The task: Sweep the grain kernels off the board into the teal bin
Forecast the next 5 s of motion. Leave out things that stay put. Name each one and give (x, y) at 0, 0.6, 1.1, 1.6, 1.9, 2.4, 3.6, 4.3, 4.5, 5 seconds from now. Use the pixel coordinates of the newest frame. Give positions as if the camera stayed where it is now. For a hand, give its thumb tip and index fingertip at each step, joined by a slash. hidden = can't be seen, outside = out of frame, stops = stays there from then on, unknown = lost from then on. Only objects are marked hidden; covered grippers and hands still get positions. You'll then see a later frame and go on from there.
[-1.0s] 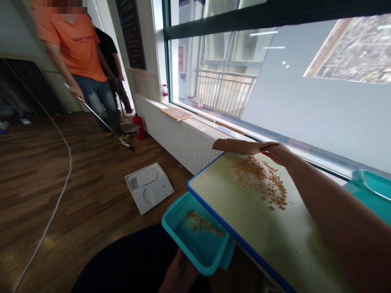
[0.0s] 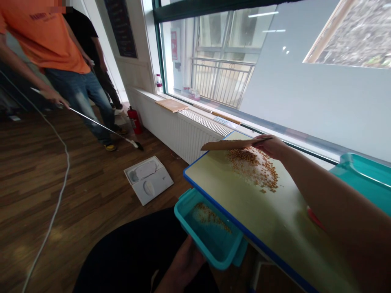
brown cardboard strip: (232, 145) (229, 148) (227, 152) (227, 156) (227, 158) (228, 160) (228, 169) (229, 178) (229, 179) (231, 183)
teal plastic bin: (210, 227) (209, 224) (208, 222) (207, 221) (207, 220) (203, 217) (202, 215) (211, 223) (212, 223) (215, 228)
left hand: (195, 231)/(207, 229) (193, 230)/(205, 228) (191, 230)/(202, 225) (191, 229)/(202, 222) (189, 228)/(201, 220) (188, 226)/(198, 217) (186, 224)/(196, 215) (195, 231)/(201, 219) (195, 231)/(201, 219) (199, 234)/(205, 223)
right hand: (253, 146)/(255, 140) (249, 148)/(253, 143) (248, 151)/(250, 146) (246, 155)/(250, 150) (246, 157)/(249, 153) (247, 159)/(248, 154) (250, 163)/(251, 159) (255, 168)/(255, 166) (255, 171)/(256, 168) (257, 173)/(258, 171)

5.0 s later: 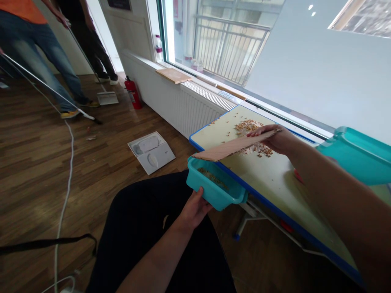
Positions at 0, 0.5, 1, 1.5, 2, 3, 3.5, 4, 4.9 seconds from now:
brown cardboard strip: (233, 146) (235, 150) (237, 157) (240, 165) (243, 175) (256, 193) (261, 201) (267, 210) (285, 226)
teal plastic bin: (215, 184) (215, 184) (219, 187) (223, 190) (229, 197) (243, 210) (251, 218) (256, 222) (269, 234)
left hand: (202, 186)/(206, 181) (203, 187)/(205, 181) (207, 190)/(210, 185) (212, 193)/(214, 188) (216, 197)/(217, 189) (227, 206)/(227, 197) (236, 213)/(236, 203) (241, 218)/(242, 206) (249, 223)/(252, 214)
right hand: (258, 136)/(259, 136) (259, 140)/(260, 140) (263, 146)/(263, 145) (268, 156)/(268, 152) (275, 163)/(275, 160) (299, 182)/(291, 176) (304, 187)/(298, 183) (312, 193)/(309, 191) (340, 216)/(330, 207)

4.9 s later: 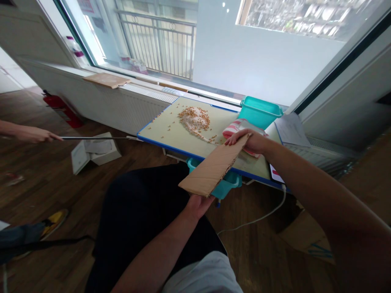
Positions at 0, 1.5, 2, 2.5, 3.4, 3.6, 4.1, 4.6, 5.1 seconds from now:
brown cardboard strip: (214, 167) (225, 152) (245, 158) (267, 164) (250, 157) (248, 154) (243, 154) (235, 155) (230, 156)
right hand: (232, 146)/(233, 145) (242, 130)/(244, 132) unknown

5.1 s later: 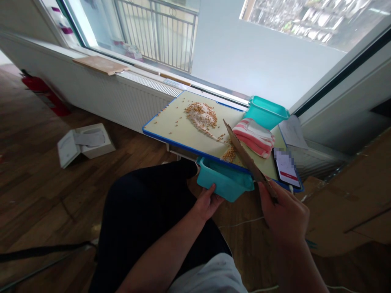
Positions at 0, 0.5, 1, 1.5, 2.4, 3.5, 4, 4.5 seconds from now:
brown cardboard strip: (245, 157) (244, 158) (244, 159) (244, 161) (246, 163) (241, 164) (253, 158) (197, 125)
right hand: (262, 184)/(263, 176) (258, 185)/(261, 177) (258, 188)/(258, 178) (257, 189)/(258, 178) (256, 190)/(259, 182) (252, 193)/(255, 187) (265, 190)/(267, 179) unknown

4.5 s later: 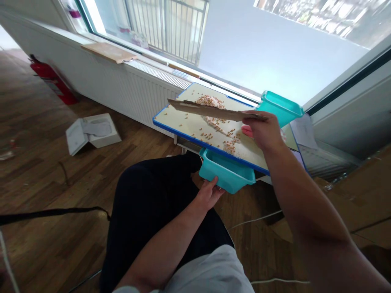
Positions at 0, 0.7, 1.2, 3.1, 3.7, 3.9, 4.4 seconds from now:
brown cardboard strip: (212, 117) (159, 85) (170, 86) (166, 103) (166, 106) stops
teal plastic bin: (226, 170) (194, 155) (188, 154) (168, 145) stops
left hand: (218, 176)/(216, 169) (187, 163)/(186, 157) (179, 163)/(181, 157) (158, 154)/(163, 149) stops

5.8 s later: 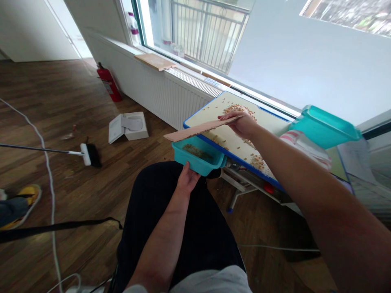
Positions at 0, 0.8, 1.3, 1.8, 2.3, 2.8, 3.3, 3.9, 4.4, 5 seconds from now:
brown cardboard strip: (201, 129) (207, 141) (209, 146) (212, 152) (215, 157) (221, 162) (225, 166) (238, 159) (290, 152) (310, 153)
teal plastic bin: (198, 155) (203, 159) (209, 164) (212, 167) (217, 170) (222, 173) (228, 176) (230, 174) (227, 172) (228, 171)
left hand: (188, 160)/(191, 155) (193, 162)/(195, 157) (199, 166)/(200, 161) (204, 170)/(204, 165) (209, 174)/(208, 168) (214, 177)/(212, 172) (220, 180)/(217, 176) (222, 181)/(220, 173) (220, 178)/(218, 169) (219, 178)/(217, 169)
right hand: (222, 120)/(226, 119) (233, 130)/(234, 130) (236, 137)/(237, 136) (241, 141)/(242, 141) (246, 147)/(246, 148) (253, 153)/(253, 152) (259, 158)/(258, 157) (272, 161)/(267, 155) (321, 169)/(323, 162) (329, 182)/(326, 179)

